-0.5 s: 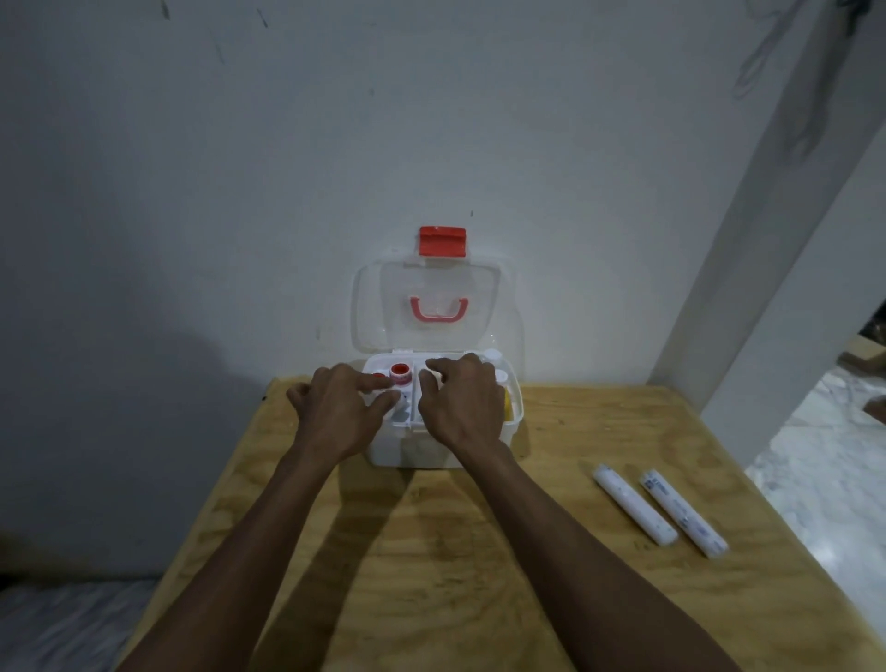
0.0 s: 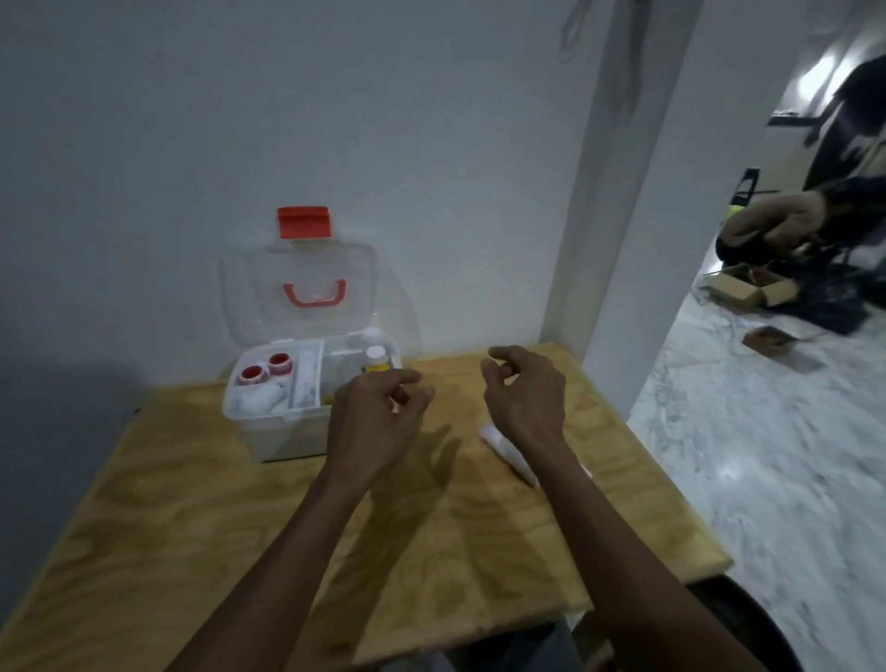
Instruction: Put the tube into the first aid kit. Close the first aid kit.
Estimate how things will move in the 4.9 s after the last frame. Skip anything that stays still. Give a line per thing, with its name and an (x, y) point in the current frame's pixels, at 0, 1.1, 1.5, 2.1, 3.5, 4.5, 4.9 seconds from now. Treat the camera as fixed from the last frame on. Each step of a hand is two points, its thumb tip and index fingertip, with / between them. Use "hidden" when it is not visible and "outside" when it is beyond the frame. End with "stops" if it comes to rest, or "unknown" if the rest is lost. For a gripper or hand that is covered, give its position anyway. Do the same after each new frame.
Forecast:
white wrapped tube: (511, 454) (506, 430) (406, 378) (353, 373) (358, 386) stops
white wrapped tube: hidden (552, 428) (462, 373) (384, 362) (378, 386) stops
left hand: (429, 385)/(422, 373) (502, 402)/(493, 388) (397, 357)/(390, 334) (354, 362)/(346, 342) (360, 377)/(359, 356) (251, 272)/(202, 254) (234, 251)/(220, 259)
right hand: (489, 360)/(490, 350) (540, 387)/(539, 379) (470, 334)/(470, 326) (386, 339)/(387, 331) (385, 374)/(383, 359) (370, 249)/(388, 228) (376, 236)/(387, 229)

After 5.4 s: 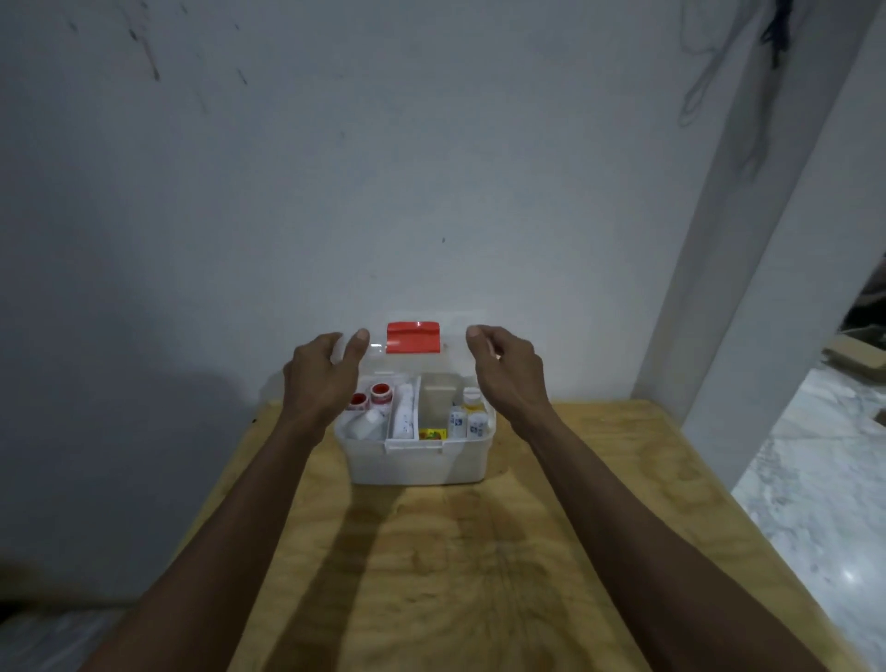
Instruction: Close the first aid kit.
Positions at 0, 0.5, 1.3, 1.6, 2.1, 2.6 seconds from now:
clear first aid kit lid with red handle and latch: (415, 352) (416, 399) (415, 401) (415, 409) (415, 409) (411, 396)
left hand: (362, 328)/(341, 337) (373, 408)/(343, 386) (394, 398)/(351, 375) (410, 436)/(368, 384) (408, 438)/(370, 389) (396, 417)/(359, 378)
right hand: (475, 327)/(473, 330) (467, 398)/(473, 384) (434, 403)/(458, 382) (421, 441)/(455, 383) (423, 437)/(452, 390) (422, 418)/(456, 375)

